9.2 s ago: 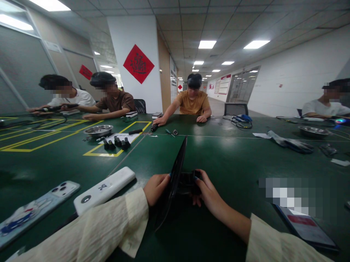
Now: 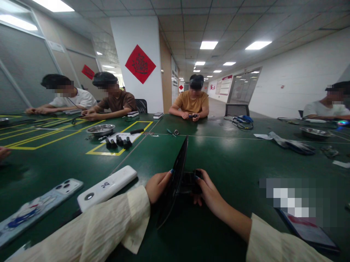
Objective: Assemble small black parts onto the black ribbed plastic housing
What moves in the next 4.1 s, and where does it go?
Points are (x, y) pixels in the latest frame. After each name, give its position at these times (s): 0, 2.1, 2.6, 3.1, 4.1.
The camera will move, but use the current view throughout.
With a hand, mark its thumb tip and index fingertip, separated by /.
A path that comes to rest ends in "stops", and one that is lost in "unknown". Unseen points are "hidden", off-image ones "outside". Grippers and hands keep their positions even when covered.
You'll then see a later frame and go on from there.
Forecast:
black ribbed plastic housing: (176, 182) (150, 195) (156, 191) (172, 188) (142, 199)
small black latch part: (191, 181) (189, 183) (195, 179) (201, 169) (176, 176)
right hand: (195, 176)/(193, 173) (194, 185)/(195, 169) (187, 185)/(197, 162) (194, 178)/(201, 157) (176, 187)/(177, 158)

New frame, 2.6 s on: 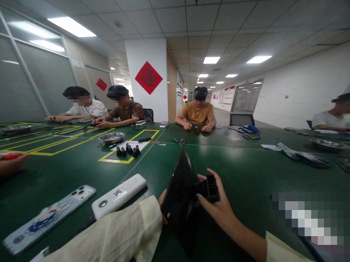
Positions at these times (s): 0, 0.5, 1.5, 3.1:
black ribbed plastic housing: (180, 196) (193, 195) (172, 202) (188, 191)
small black latch part: (207, 189) (212, 179) (188, 185) (186, 172)
right hand: (200, 195)/(208, 172) (206, 188)/(211, 167) (187, 197)/(189, 167) (151, 217)/(163, 182)

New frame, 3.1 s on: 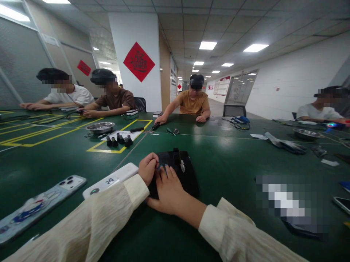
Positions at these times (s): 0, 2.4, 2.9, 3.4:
black ribbed plastic housing: (178, 175) (257, 156) (257, 156) hidden
small black latch part: (178, 160) hidden hidden (222, 132)

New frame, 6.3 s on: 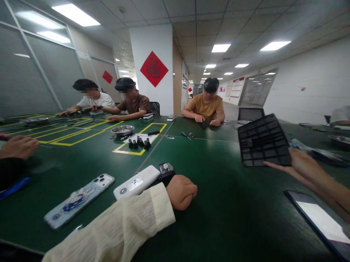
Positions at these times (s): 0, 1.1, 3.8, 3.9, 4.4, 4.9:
black ribbed plastic housing: (264, 142) (220, 153) (210, 190) stops
left hand: (191, 195)/(192, 199) (193, 198)/(193, 203) (199, 202)/(203, 205) (200, 205)/(210, 203) (209, 224)/(207, 218) (186, 170)/(184, 168)
right hand: (280, 150)/(271, 142) (237, 163)/(231, 153) (284, 158)/(273, 148) (271, 161)/(259, 150) (232, 172)/(224, 160) (233, 175)/(224, 163)

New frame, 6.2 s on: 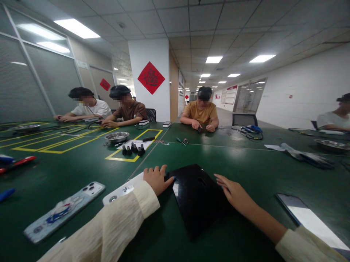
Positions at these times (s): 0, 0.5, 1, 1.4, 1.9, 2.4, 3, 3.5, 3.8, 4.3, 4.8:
small black latch part: hidden (170, 170) (178, 175) (179, 175) (193, 199) (196, 204) (216, 179) (221, 169) (213, 172) (206, 171) (203, 172)
left hand: (174, 177)/(166, 167) (177, 170)/(172, 157) (183, 181)/(183, 166) (178, 176)/(182, 165) (196, 220)/(196, 182) (182, 198)/(190, 176) (191, 192)/(192, 183) (203, 256)/(213, 213) (202, 256)/(213, 215) (203, 257)/(213, 218) (202, 254)/(212, 217)
right hand: (224, 187)/(213, 176) (223, 187)/(213, 178) (223, 187)/(213, 179) (221, 183)/(212, 171) (198, 213)/(189, 201) (203, 206)/(198, 201) (216, 178)/(222, 168) (222, 170)/(227, 163) (215, 174)/(219, 166) (207, 177)/(209, 166) (204, 179)/(204, 169)

